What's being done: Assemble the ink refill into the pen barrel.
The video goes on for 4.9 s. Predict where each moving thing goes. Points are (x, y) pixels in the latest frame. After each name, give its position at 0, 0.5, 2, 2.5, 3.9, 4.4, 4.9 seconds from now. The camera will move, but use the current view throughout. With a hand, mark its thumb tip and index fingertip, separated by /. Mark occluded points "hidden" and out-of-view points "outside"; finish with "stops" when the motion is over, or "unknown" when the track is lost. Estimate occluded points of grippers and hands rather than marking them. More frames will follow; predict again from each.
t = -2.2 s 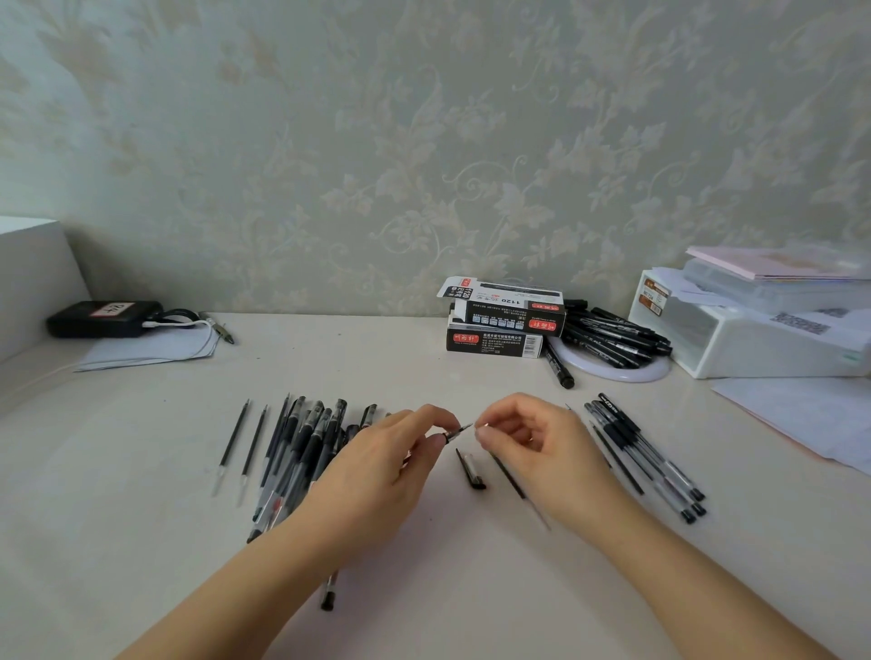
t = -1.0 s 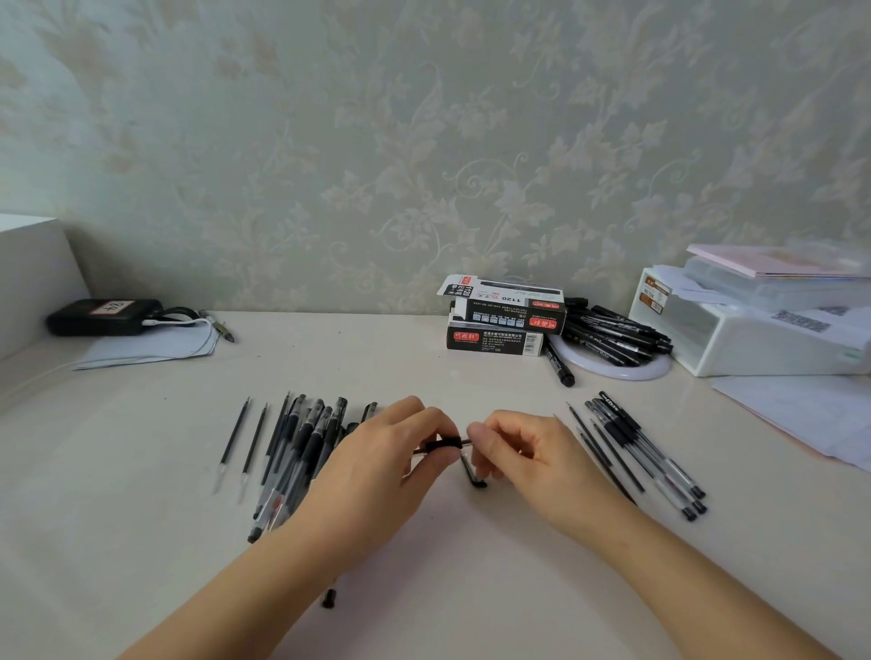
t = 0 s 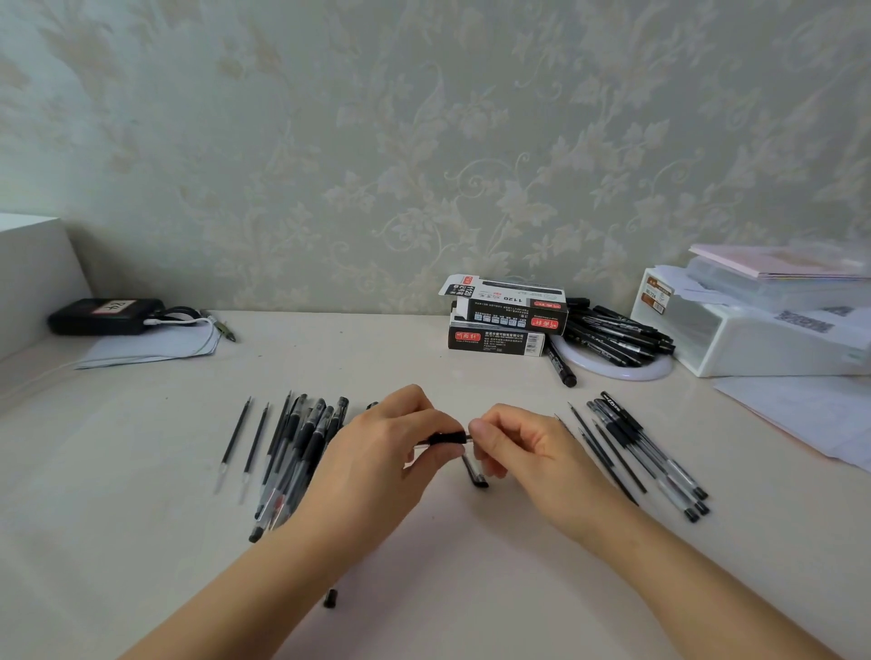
clear pen barrel with black grip: (430, 440) (410, 436) (422, 444) (425, 439) (645, 467) (655, 450) (655, 450)
pen cap with black clip: (474, 472) (461, 463) (469, 438) (478, 419) (608, 405) stops
silver cone pen tip: (470, 437) (455, 424) hidden hidden hidden hidden hidden
clear pen barrel with black grip: hidden hidden hidden hidden (390, 456) (450, 442) (444, 443)
pen cap with black clip: hidden hidden hidden hidden (407, 432) (484, 434) (462, 437)
left hand: (463, 445)/(467, 438) (437, 432)/(443, 427) (454, 442)/(463, 440) (454, 431)/(468, 425) (399, 439)/(386, 445) (463, 439)/(465, 438) (466, 444)/(454, 453)
right hand: (470, 421)/(476, 460) (466, 460)/(477, 457) (473, 436)/(467, 427) (471, 422)/(470, 408) (621, 400)/(630, 413) (483, 419)/(476, 419) (466, 439)/(462, 442)

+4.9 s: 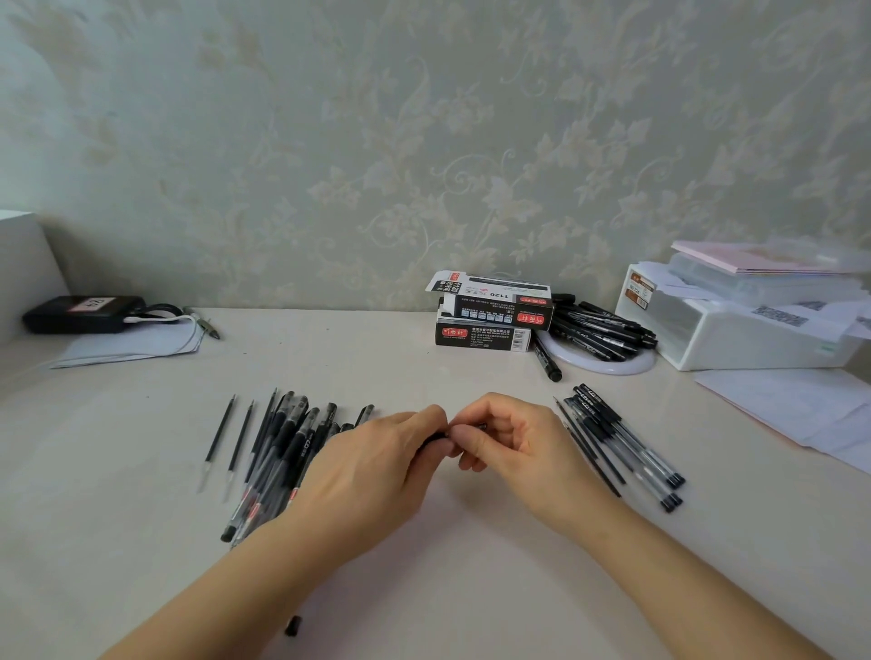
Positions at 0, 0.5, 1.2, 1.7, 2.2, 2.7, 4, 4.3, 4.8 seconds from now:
clear pen barrel with black grip: (430, 438) (419, 443) (411, 432) (435, 435) (428, 433) (430, 434) (419, 423) (425, 426) (415, 419)
pen cap with black clip: (448, 431) (452, 431) (441, 464) (455, 460) stops
silver cone pen tip: hidden hidden (441, 424) (451, 437) (458, 430) (455, 434) (453, 472) stops
thin black ink refill: hidden hidden hidden hidden hidden hidden (438, 414) (453, 415) (491, 389)
left hand: (451, 439)/(440, 447) (460, 440)/(445, 432) (425, 430)/(416, 432) (441, 431)/(443, 442) (440, 428)/(442, 435) (442, 430)/(445, 439) (414, 422)/(444, 401) (436, 428)/(454, 394) (425, 418)/(437, 396)
right hand: (452, 433)/(448, 437) (455, 427)/(454, 432) (444, 455)/(447, 445) (453, 441)/(452, 434) (453, 442)/(451, 419) (458, 422)/(455, 431) (450, 477)/(436, 469) (456, 425)/(450, 420) (543, 366)/(534, 372)

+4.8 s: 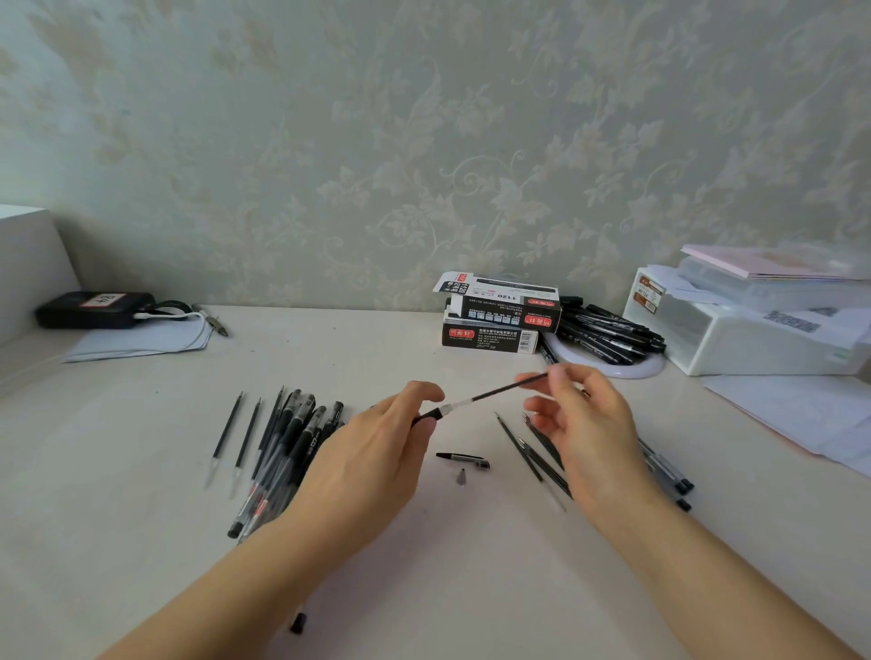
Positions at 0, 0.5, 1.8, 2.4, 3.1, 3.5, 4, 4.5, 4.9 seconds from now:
thin black ink refill: (498, 391) (475, 405) hidden hidden hidden hidden hidden hidden hidden
thin black ink refill: hidden hidden (524, 414) (507, 390) (506, 391) (504, 394) (505, 389) (507, 390) (465, 412)
left hand: (433, 419)/(445, 397) (450, 422)/(439, 431) (441, 415)/(442, 413) (443, 425)/(443, 427) (448, 421)/(451, 426) (446, 421)/(451, 428) (445, 423)/(445, 434) (448, 423)/(454, 427) (453, 425)/(458, 428)
right hand: (551, 368)/(542, 374) (492, 388)/(492, 395) (510, 380)/(511, 373) (527, 369)/(514, 378) (525, 373)/(512, 379) (524, 376)/(511, 383) (522, 366)/(508, 379) (529, 370)/(515, 377) (470, 401)/(456, 404)

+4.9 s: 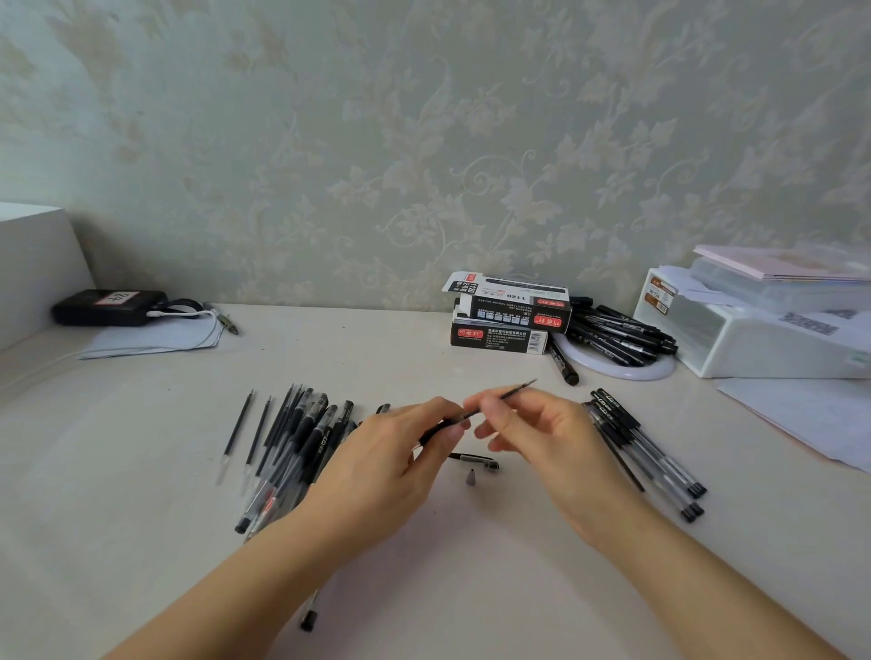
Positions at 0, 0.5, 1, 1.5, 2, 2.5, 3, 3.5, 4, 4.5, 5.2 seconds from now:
clear pen barrel with black grip: (429, 434) (422, 430) (430, 445) (435, 439) (433, 436) (434, 437) (415, 425) (412, 432) (428, 436) (435, 430) (573, 387)
pen cap with black clip: (474, 460) (474, 460) (474, 460) (474, 460) (474, 460) (474, 460) (472, 458) (482, 424) (477, 429) (478, 427) (552, 345)
silver cone pen tip: (471, 476) (467, 476) (460, 432) (473, 435) (466, 432) (471, 435) (456, 418) (453, 427) hidden hidden hidden
thin black ink refill: (475, 412) (454, 414) hidden hidden hidden hidden hidden hidden hidden hidden hidden
left hand: (463, 425)/(468, 428) (451, 423)/(449, 427) (462, 437)/(470, 433) (461, 438)/(467, 433) (460, 435)/(466, 430) (459, 438)/(465, 438) (438, 421)/(444, 422) (435, 430)/(442, 430) (452, 441)/(442, 435) (448, 434)/(444, 436) (436, 425)/(436, 406)
right hand: (481, 401)/(466, 404) (461, 475)/(466, 475) (464, 433)/(460, 424) (477, 411)/(477, 452) (469, 420)/(466, 438) (470, 424)/(476, 449) (462, 455)/(470, 448) (477, 434)/(474, 425) (470, 439)/(463, 426) (470, 438)/(464, 425) (563, 362)/(538, 366)

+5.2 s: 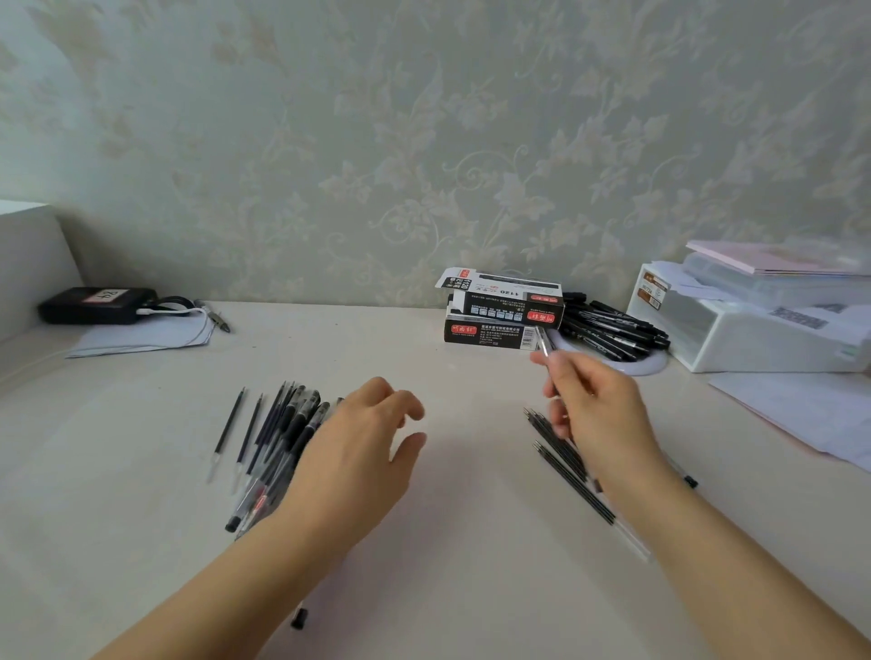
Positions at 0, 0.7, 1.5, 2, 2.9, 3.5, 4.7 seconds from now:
clear pen barrel with black grip: (563, 382) (602, 419) (644, 459) stops
pen cap with black clip: (543, 340) (589, 397) (596, 404) stops
clear pen barrel with black grip: hidden hidden (379, 451) (430, 453) (420, 418) (425, 432) (433, 430)
pen cap with black clip: hidden hidden hidden (451, 447) (455, 414) (451, 444) (451, 444)
left hand: (428, 422)/(428, 403) (381, 431)/(372, 423) (402, 431)/(373, 437) (464, 447)/(439, 449) (448, 425)/(430, 416) (441, 428)/(445, 412) (449, 427)/(447, 438)
right hand: (554, 357)/(530, 362) (599, 401)/(601, 393) (484, 424)/(477, 416) (450, 437)/(450, 443) (470, 412)/(475, 418) (456, 424)/(453, 429) (457, 434)/(454, 421)

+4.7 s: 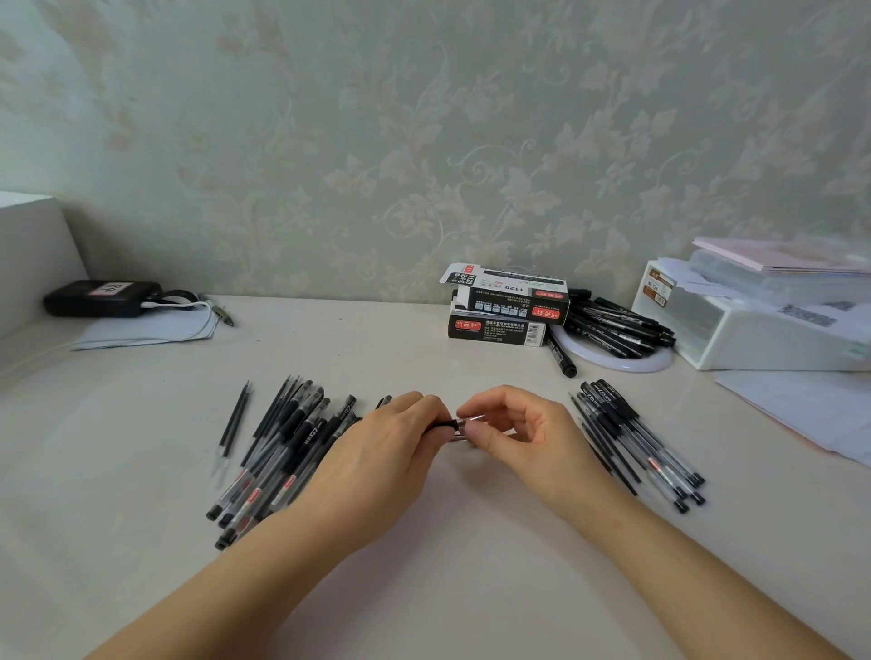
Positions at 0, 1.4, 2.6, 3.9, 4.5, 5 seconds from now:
clear pen barrel with black grip: (438, 425) (435, 423) (403, 398) (424, 429) (428, 430) (432, 431)
silver cone pen tip: (464, 423) (464, 455) stops
thin black ink refill: hidden (454, 415) (444, 375) hidden hidden hidden
thin black ink refill: hidden hidden hidden (559, 411) (517, 396) (490, 404)
left hand: (454, 422)/(452, 432) (435, 420)/(461, 407) (424, 394)/(411, 407) (448, 420)/(454, 424) (450, 422)/(464, 419) (456, 425)/(469, 422)
right hand: (462, 429)/(459, 416) (464, 461)/(453, 457) (493, 389)/(496, 396) (546, 357)/(548, 362) (559, 367)/(547, 375) (521, 376)/(512, 387)

